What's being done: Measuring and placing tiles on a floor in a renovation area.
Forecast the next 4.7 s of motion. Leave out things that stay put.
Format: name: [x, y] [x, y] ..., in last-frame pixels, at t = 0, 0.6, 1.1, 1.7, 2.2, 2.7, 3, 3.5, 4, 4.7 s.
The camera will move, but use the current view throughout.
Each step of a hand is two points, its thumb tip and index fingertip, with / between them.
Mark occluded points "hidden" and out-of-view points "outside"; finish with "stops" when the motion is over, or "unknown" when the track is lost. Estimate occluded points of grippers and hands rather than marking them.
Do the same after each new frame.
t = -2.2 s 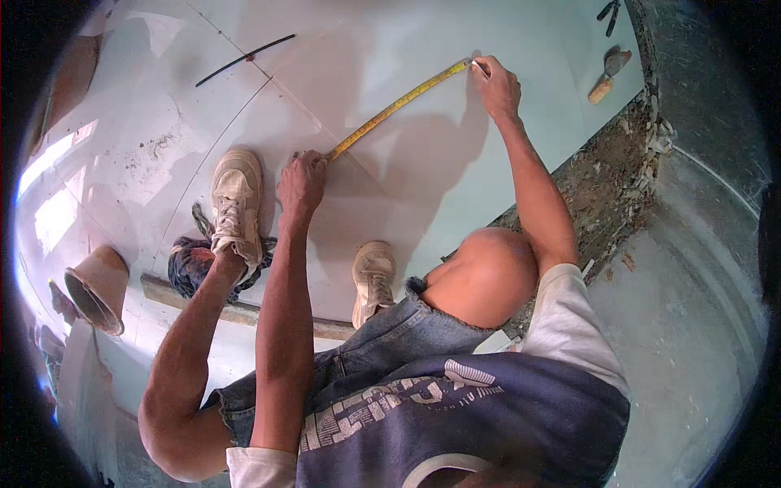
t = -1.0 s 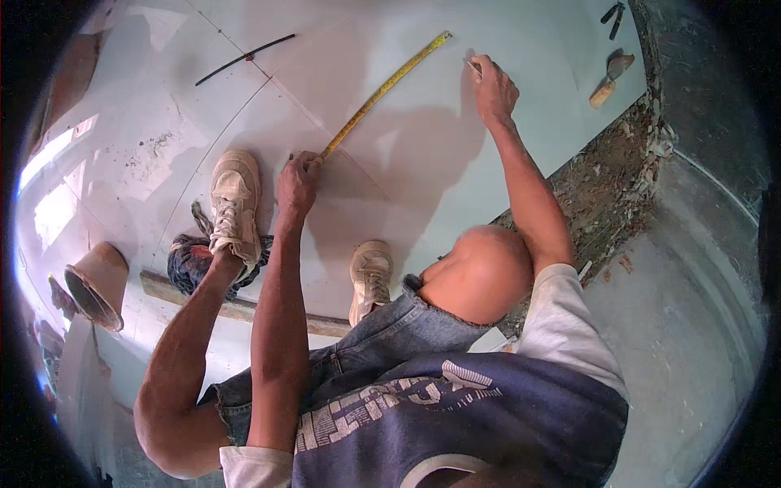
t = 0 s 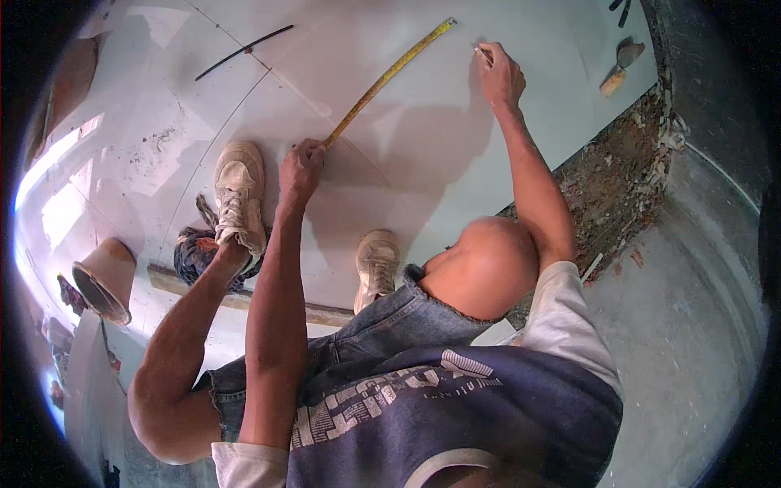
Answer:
orange tape measure with yellow blade: [322, 148] [321, 148] [324, 146] [325, 147] [263, 63] outside outside outside outside outside
small white tile piece: [483, 56] [478, 53] [478, 54] [490, 113] [463, 126] [428, 134] [453, 157] [435, 109] stops
left hand: [321, 148]/[320, 145] [321, 148]/[319, 148] [321, 149]/[320, 146] [322, 149]/[319, 149] [255, 65]/[258, 67] outside outside outside outside outside
right hand: [480, 54]/[486, 48] [480, 55]/[483, 47] [480, 59]/[483, 49] [491, 112]/[492, 109] [465, 125]/[464, 119] [428, 142]/[433, 134] [452, 162]/[460, 156] [427, 112]/[454, 96] [428, 111]/[453, 90] [429, 112]/[449, 88]

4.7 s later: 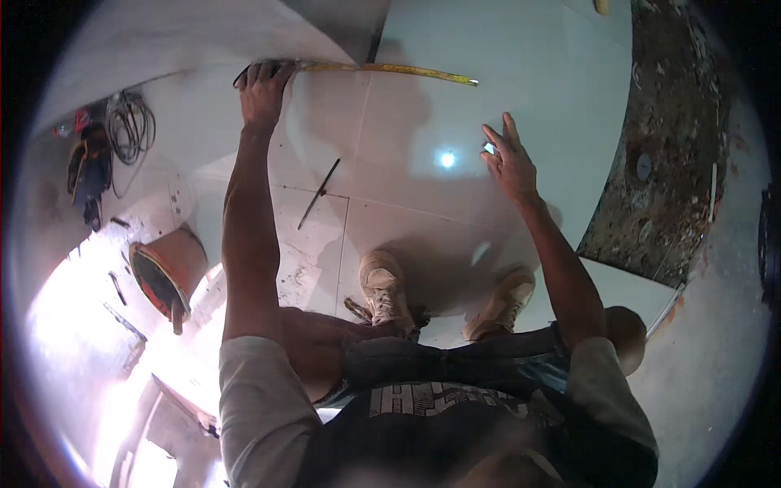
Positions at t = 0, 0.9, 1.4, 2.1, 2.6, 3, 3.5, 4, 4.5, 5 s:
orange tape measure with yellow blade: [286, 66] [285, 65] [285, 66] [310, 167] [561, 210] [555, 228] [566, 248] [587, 304] stops
small white tile piece: [489, 149] [491, 148] [491, 147] [490, 139] [518, 156] [540, 170] [567, 190] [375, 75] hidden hidden
left hand: [283, 75]/[291, 63] [283, 76]/[293, 58] [283, 75]/[293, 59] [321, 153]/[319, 158] [562, 184]/[561, 185] [553, 210]/[547, 203] [575, 198]/[574, 186] [382, 86]/[379, 64] [384, 107]/[387, 77] [367, 108]/[367, 76]
right hand: [487, 155]/[487, 127] [486, 152]/[487, 124] [486, 152]/[487, 123] [505, 152]/[485, 145] [559, 222]/[568, 178] [538, 238]/[556, 199] [559, 252]/[569, 236] [584, 303]/[592, 296] stops

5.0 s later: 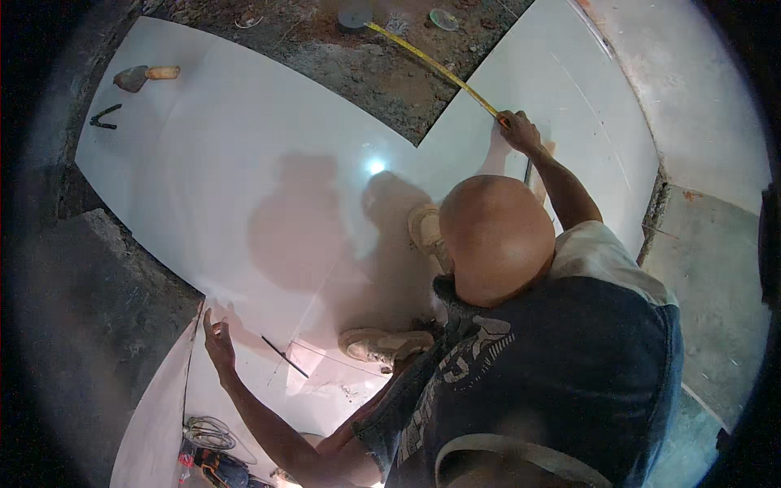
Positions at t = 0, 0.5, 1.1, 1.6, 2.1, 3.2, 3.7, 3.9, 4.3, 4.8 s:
orange tape measure with yellow blade: [505, 121] [505, 121] [504, 121] [505, 120] [507, 114] [359, 238] [306, 260] [276, 313] [279, 318] [296, 307]
small white tile piece: hidden hidden hidden hidden [239, 312] hidden hidden [258, 172] [223, 209] [250, 218]
left hand: [224, 320]/[208, 308] [228, 318]/[212, 308] [229, 317]/[213, 306] [230, 317]/[214, 304] [246, 310]/[233, 304] [319, 220]/[330, 213] [276, 247]/[282, 235] [244, 301]/[258, 292] [255, 310]/[272, 304] [277, 298]/[290, 293]
right hand: [502, 127]/[501, 115] [502, 129]/[501, 116] [501, 125]/[503, 117] [504, 127]/[503, 115] [503, 113]/[505, 104] [343, 246]/[333, 233] [336, 225]/[301, 215] [264, 176]/[254, 176] [223, 213]/[221, 204] [246, 220]/[242, 213]

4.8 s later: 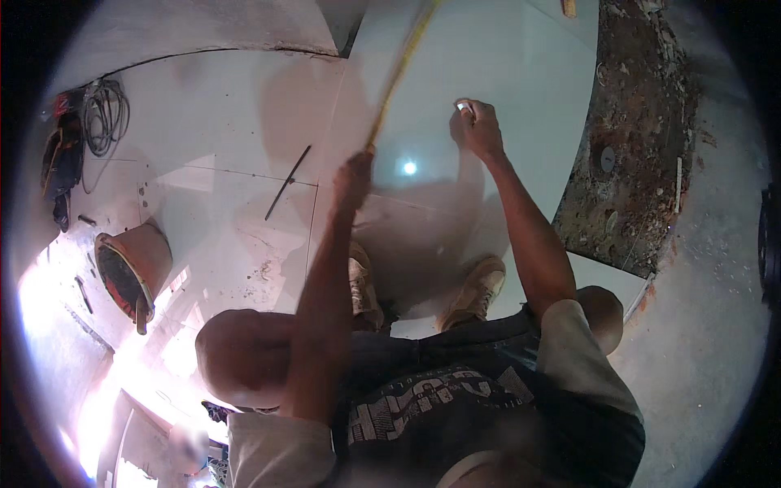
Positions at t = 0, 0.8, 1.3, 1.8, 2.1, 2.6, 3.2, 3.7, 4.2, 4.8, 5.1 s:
orange tape measure with yellow blade: [362, 177] [403, 255] stops
small white tile piece: [464, 109] [474, 114] [471, 118] [470, 119] [453, 129] [436, 132] [433, 136] [433, 136] [440, 138] [430, 136] [431, 136]
left hand: [373, 154]/[370, 163] [411, 226]/[411, 227] [412, 217]/[417, 224] [414, 219]/[419, 221] [413, 217]/[418, 219] [412, 214]/[416, 220] [411, 213]/[414, 226] [411, 213]/[414, 224] [413, 215]/[413, 223] [406, 217]/[407, 229] [406, 218]/[407, 230]
right hand: [464, 107]/[464, 98] [471, 114]/[469, 110] [469, 119]/[465, 111] [468, 122]/[465, 114] [458, 131]/[452, 115] [442, 140]/[436, 122] [440, 143]/[433, 125] [441, 142]/[434, 124] [447, 145]/[443, 126] [438, 143]/[432, 124] [438, 144]/[433, 125]

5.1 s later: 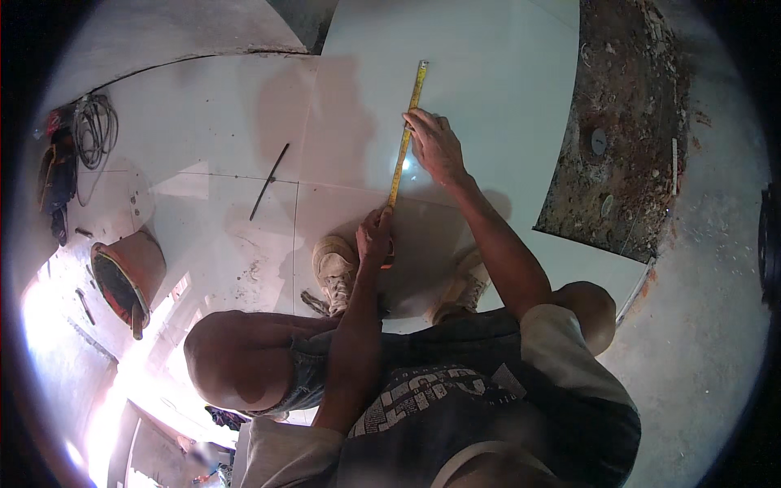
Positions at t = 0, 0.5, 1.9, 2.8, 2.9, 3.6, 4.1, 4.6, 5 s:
small white tile piece: [409, 126] [409, 125] [410, 127] [409, 125] [409, 125] [445, 57] [433, 58] stops
right hand: [417, 133]/[410, 114] [416, 132]/[410, 115] [416, 131]/[408, 112] [416, 130]/[410, 111] [416, 130]/[410, 112] [448, 54]/[449, 52] [432, 57]/[438, 57] stops

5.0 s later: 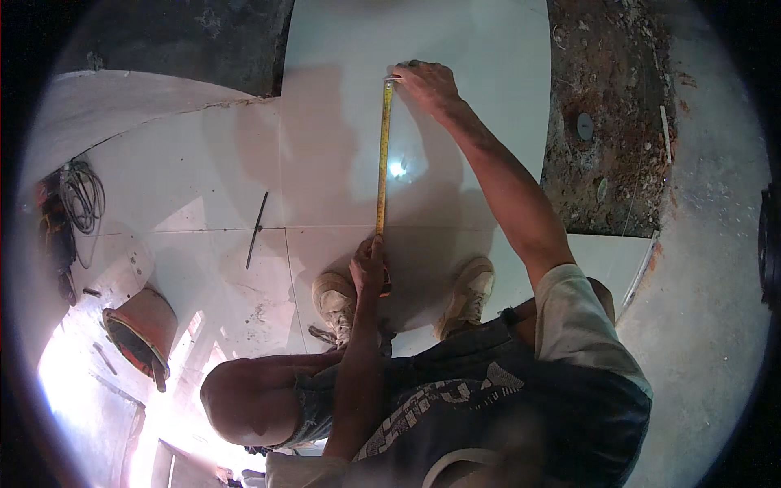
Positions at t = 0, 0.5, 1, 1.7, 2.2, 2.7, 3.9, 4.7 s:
orange tape measure with yellow blade: [384, 276] [384, 277] [383, 275] [382, 275] [369, 251] [356, 207] stops
small white tile piece: [395, 77] [394, 77] [402, 78] [413, 75] [415, 79] [416, 60] [427, 90] [398, 72]
left hand: [379, 238]/[379, 242] [378, 239]/[382, 244] [379, 237]/[383, 243] [372, 239]/[381, 245] [354, 212]/[362, 221] [333, 165]/[345, 176] stops
right hand: [398, 77]/[398, 74] [398, 81]/[395, 74] [409, 77]/[404, 70] [418, 76]/[414, 68] [412, 78]/[416, 72] [414, 66]/[418, 59] [419, 80]/[427, 75] [413, 80]/[408, 64]

